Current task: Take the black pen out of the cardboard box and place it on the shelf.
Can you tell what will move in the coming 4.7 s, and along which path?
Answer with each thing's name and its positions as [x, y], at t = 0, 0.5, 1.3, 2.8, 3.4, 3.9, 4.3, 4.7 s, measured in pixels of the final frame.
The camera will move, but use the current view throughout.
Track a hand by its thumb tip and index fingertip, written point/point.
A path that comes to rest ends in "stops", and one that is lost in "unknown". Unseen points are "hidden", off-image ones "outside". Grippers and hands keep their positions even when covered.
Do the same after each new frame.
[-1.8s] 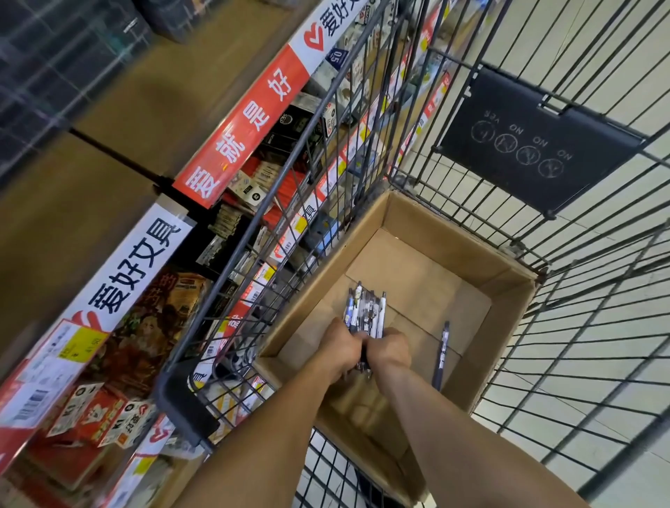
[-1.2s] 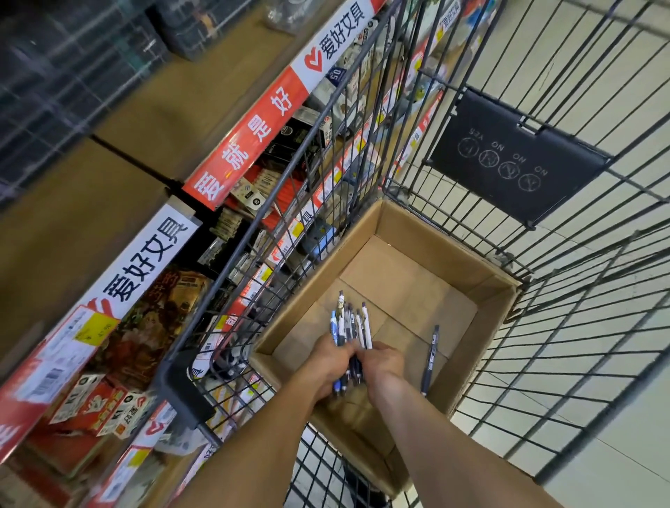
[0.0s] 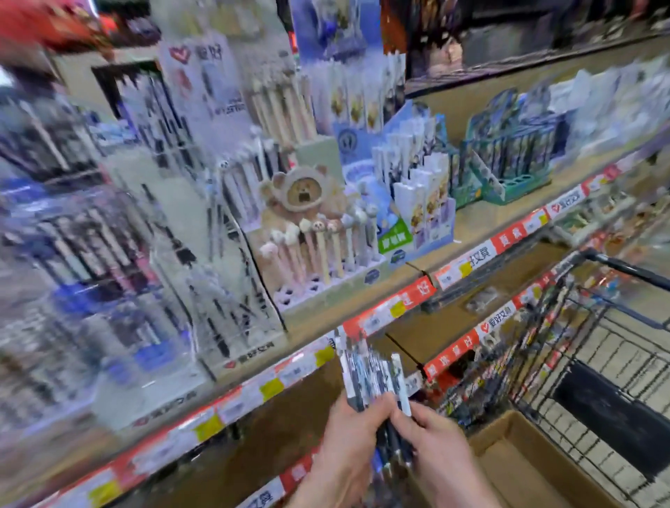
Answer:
bunch of pens: [375, 400] [224, 366] [32, 408] [2, 389] [8, 390] [16, 390] [38, 390] [34, 382]
black and white cartoon pen: hidden hidden hidden [124, 312] [144, 327] [127, 329] stops
black and white cartoon pen: hidden hidden hidden hidden hidden hidden [83, 400] [98, 350]
left hand: [392, 402]/[390, 393] [258, 367]/[251, 357] [59, 402]/[54, 404] [50, 378]/[50, 381] [52, 380]/[47, 373] [58, 379]/[58, 378] [76, 379]/[74, 371] [71, 372]/[79, 363]
right hand: [383, 415]/[376, 407] [250, 390]/[235, 389] [68, 419]/[38, 436] [143, 307]/[147, 323] [160, 323]/[172, 334] [143, 331]/[157, 331] [77, 405]/[87, 395] [102, 360]/[94, 358]

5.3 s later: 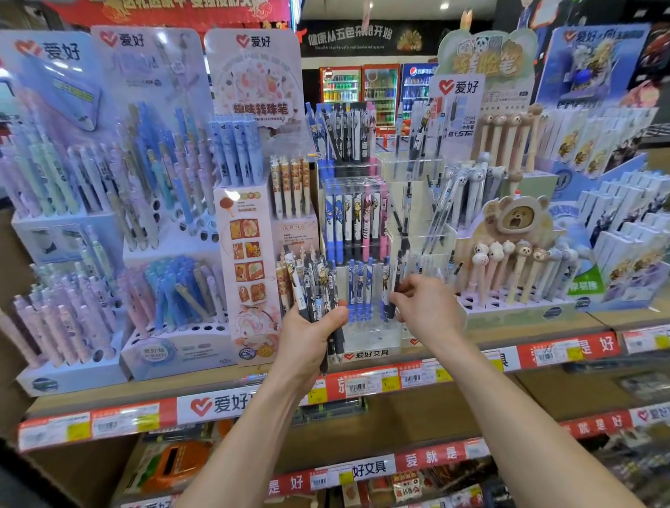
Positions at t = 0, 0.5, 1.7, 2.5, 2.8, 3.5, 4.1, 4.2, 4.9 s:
bunch of pens: [316, 304] [314, 305] [310, 308] [310, 312] [318, 313] [315, 317] [305, 318] [305, 318] [311, 320]
black and white cartoon pen: hidden hidden [400, 276] [392, 306] hidden hidden hidden hidden hidden
black and white cartoon pen: hidden hidden hidden hidden hidden [378, 271] [385, 300] stops
left hand: [344, 307]/[339, 303] [344, 310]/[341, 305] [340, 314]/[333, 323] [339, 314]/[333, 321] [349, 316]/[344, 310] [342, 323]/[337, 316] [330, 326]/[327, 320] [330, 327]/[328, 322] [337, 327]/[331, 319]
right hand: [393, 290]/[396, 295] [391, 295]/[402, 295] [399, 270]/[395, 264] [393, 301]/[392, 306] [383, 293]/[381, 286] [377, 257]/[374, 265] [376, 272]/[383, 283] [375, 274]/[383, 283] [380, 261]/[384, 281]

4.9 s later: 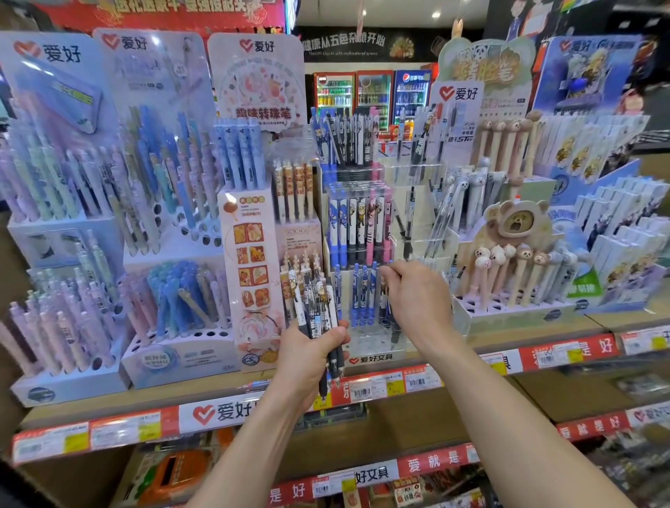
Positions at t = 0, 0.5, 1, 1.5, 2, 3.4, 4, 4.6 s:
bunch of pens: [316, 325] [319, 326] [335, 332] [326, 330] [323, 330] [322, 333] stops
black and white cartoon pen: hidden hidden [355, 326] [392, 280] [389, 294] hidden hidden hidden
left hand: [343, 331]/[336, 323] [346, 334]/[339, 324] [365, 337]/[359, 324] [359, 335]/[348, 325] [356, 331]/[342, 321] [350, 336]/[340, 329] [353, 335]/[343, 330] [350, 341]/[344, 335]
right hand: [385, 265]/[389, 285] [385, 264]/[386, 273] [353, 310]/[353, 317] [387, 266]/[395, 271] [384, 272]/[391, 280] [387, 266]/[389, 271] [386, 263]/[399, 267] [386, 258]/[393, 265]

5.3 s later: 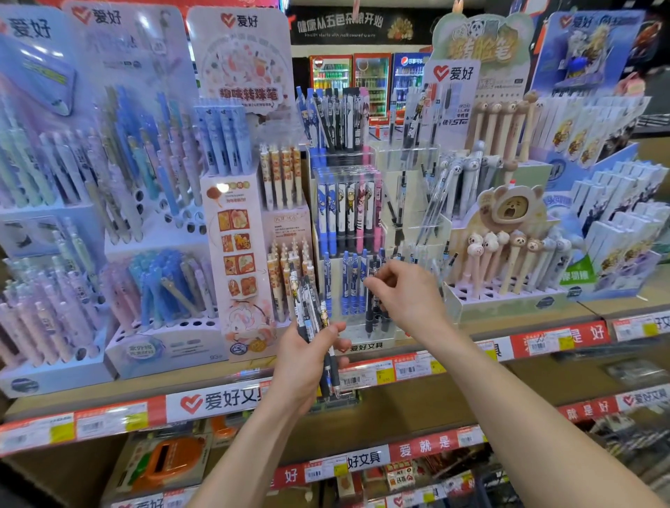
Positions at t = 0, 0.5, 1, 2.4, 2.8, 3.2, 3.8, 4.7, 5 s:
bunch of pens: [315, 329] [314, 328] [313, 329] [304, 328] [302, 329] [307, 324] [288, 324] stops
blue pen: hidden hidden hidden hidden hidden [330, 316] [354, 260] [336, 274] [335, 277]
left hand: [335, 323]/[330, 317] [332, 325]/[328, 318] [331, 326]/[330, 317] [323, 323]/[325, 321] [326, 322]/[323, 309] [335, 326]/[337, 313] [310, 320]/[310, 314] [310, 322]/[314, 325] [310, 323]/[312, 323]
right hand: [366, 274]/[376, 285] [368, 276]/[376, 285] [369, 292]/[373, 300] [356, 277]/[364, 285] [358, 289]/[363, 296] [325, 307]/[325, 315] [358, 236]/[359, 242] [331, 249]/[341, 247] [330, 250]/[338, 245]

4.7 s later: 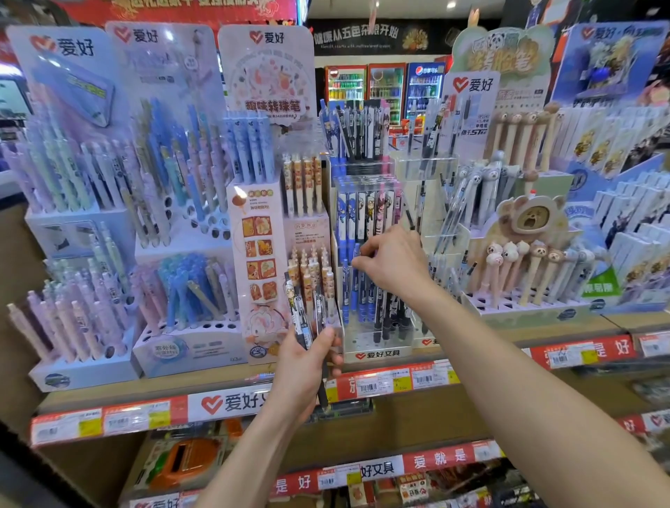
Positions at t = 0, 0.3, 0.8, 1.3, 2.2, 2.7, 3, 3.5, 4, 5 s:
bunch of pens: [309, 331] [307, 330] [317, 329] [322, 332] [316, 330] [313, 333] [316, 331] [327, 332] [301, 322] [304, 331]
black and white cartoon pen: hidden hidden hidden [352, 308] [375, 288] [370, 310] [371, 310] [370, 316] stops
black and white cartoon pen: hidden hidden hidden hidden hidden hidden hidden [344, 321] [363, 278] [364, 283]
left hand: [329, 328]/[333, 330] [329, 329]/[331, 328] [339, 328]/[338, 328] [350, 322]/[348, 318] [338, 327]/[325, 322] [334, 326]/[334, 337] [338, 324]/[340, 334] [351, 319]/[356, 318] [322, 320]/[326, 323] [308, 323]/[320, 318]
right hand: [351, 256]/[360, 254] [349, 257]/[357, 252] [350, 262]/[346, 261] [358, 274]/[357, 269] [375, 261]/[370, 255] [368, 285]/[366, 282] [372, 287]/[366, 282] [339, 289]/[343, 277] [363, 241]/[370, 237] [363, 256]/[368, 252]

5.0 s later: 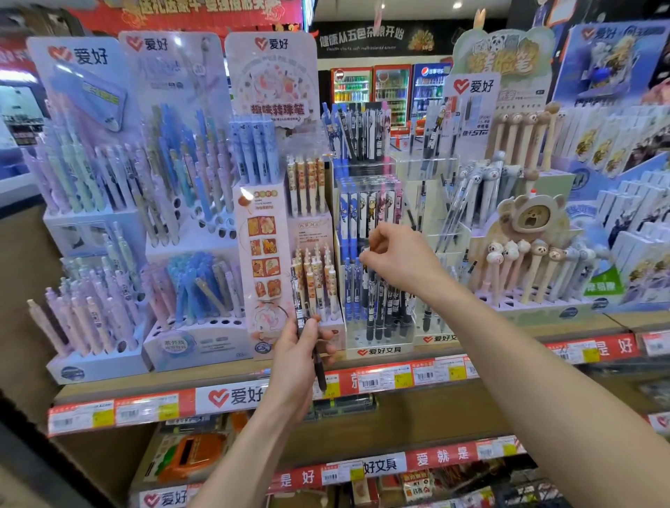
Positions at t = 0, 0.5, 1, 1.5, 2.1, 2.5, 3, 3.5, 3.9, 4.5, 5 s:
bunch of pens: [307, 327] [305, 327] [307, 326] [308, 326] [322, 318] [324, 321] [333, 304] [319, 288] [319, 295] [321, 301] [325, 295]
black and white cartoon pen: hidden hidden hidden hidden hidden hidden hidden [351, 284] [367, 260] [365, 274] [365, 292]
left hand: [311, 320]/[322, 315] [310, 322]/[322, 317] [311, 321]/[322, 315] [312, 320]/[323, 314] [330, 309]/[338, 301] [331, 313]/[339, 305] [343, 296]/[344, 290] [328, 286]/[343, 285] [325, 304]/[318, 291] [326, 311]/[326, 310] [328, 303]/[324, 301]
right hand: [364, 254]/[369, 250] [376, 252]/[378, 250] [372, 264]/[375, 262] [372, 258]/[373, 252] [368, 256]/[362, 262] [376, 257]/[378, 262] [343, 262]/[341, 261] [361, 242]/[357, 243] [368, 224]/[366, 224] [364, 242]/[361, 242] [357, 269]/[363, 269]

